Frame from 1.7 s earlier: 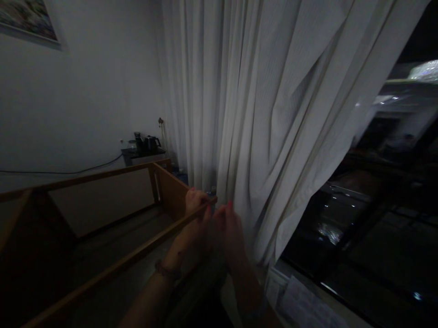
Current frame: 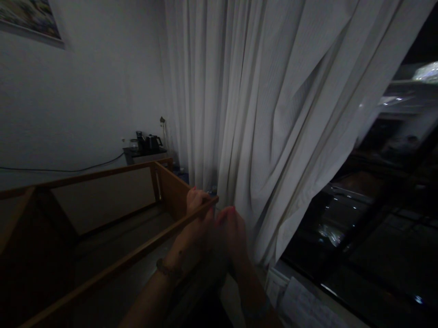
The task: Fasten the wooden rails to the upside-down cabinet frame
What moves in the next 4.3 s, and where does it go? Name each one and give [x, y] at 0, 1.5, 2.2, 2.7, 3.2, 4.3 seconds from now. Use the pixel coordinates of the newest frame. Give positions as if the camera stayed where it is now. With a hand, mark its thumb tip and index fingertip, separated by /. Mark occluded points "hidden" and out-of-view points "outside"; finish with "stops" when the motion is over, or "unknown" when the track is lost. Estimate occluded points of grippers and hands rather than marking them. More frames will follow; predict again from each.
right hand: [233, 207]/[219, 223] [223, 214]/[219, 215] [226, 219]/[214, 215] [230, 211]/[222, 227] [228, 211]/[220, 205] [226, 218]/[220, 216]

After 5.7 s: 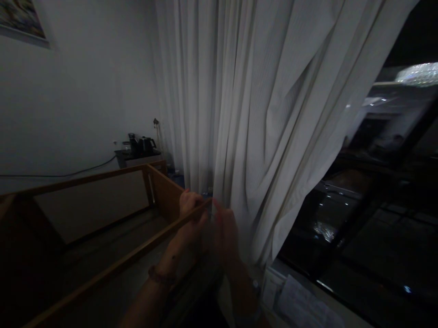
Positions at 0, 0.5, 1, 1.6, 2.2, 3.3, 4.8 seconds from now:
right hand: [219, 218]/[211, 201] [221, 213]/[215, 215] [224, 212]/[211, 224] [220, 224]/[208, 218] [221, 213]/[214, 213] [223, 217]/[214, 208] [221, 213]/[215, 207]

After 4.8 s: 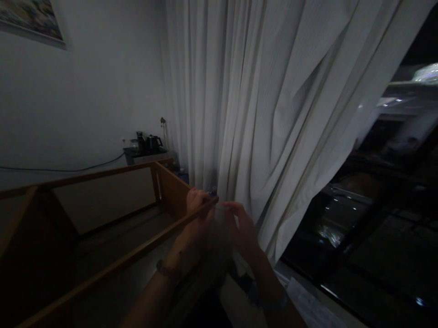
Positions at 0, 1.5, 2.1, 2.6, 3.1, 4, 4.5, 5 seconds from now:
right hand: [227, 212]/[222, 206] [228, 212]/[215, 214] [223, 214]/[216, 213] [228, 209]/[226, 202] [228, 209]/[231, 199] [227, 209]/[222, 215] [231, 204]/[232, 194] [226, 216]/[224, 218]

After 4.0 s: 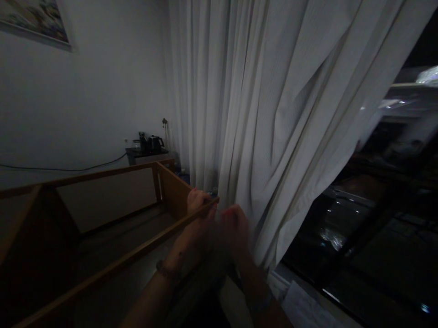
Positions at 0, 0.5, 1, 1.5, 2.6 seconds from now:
right hand: [227, 210]/[223, 216] [232, 205]/[233, 195] [227, 217]/[224, 219] [225, 210]/[217, 221] unknown

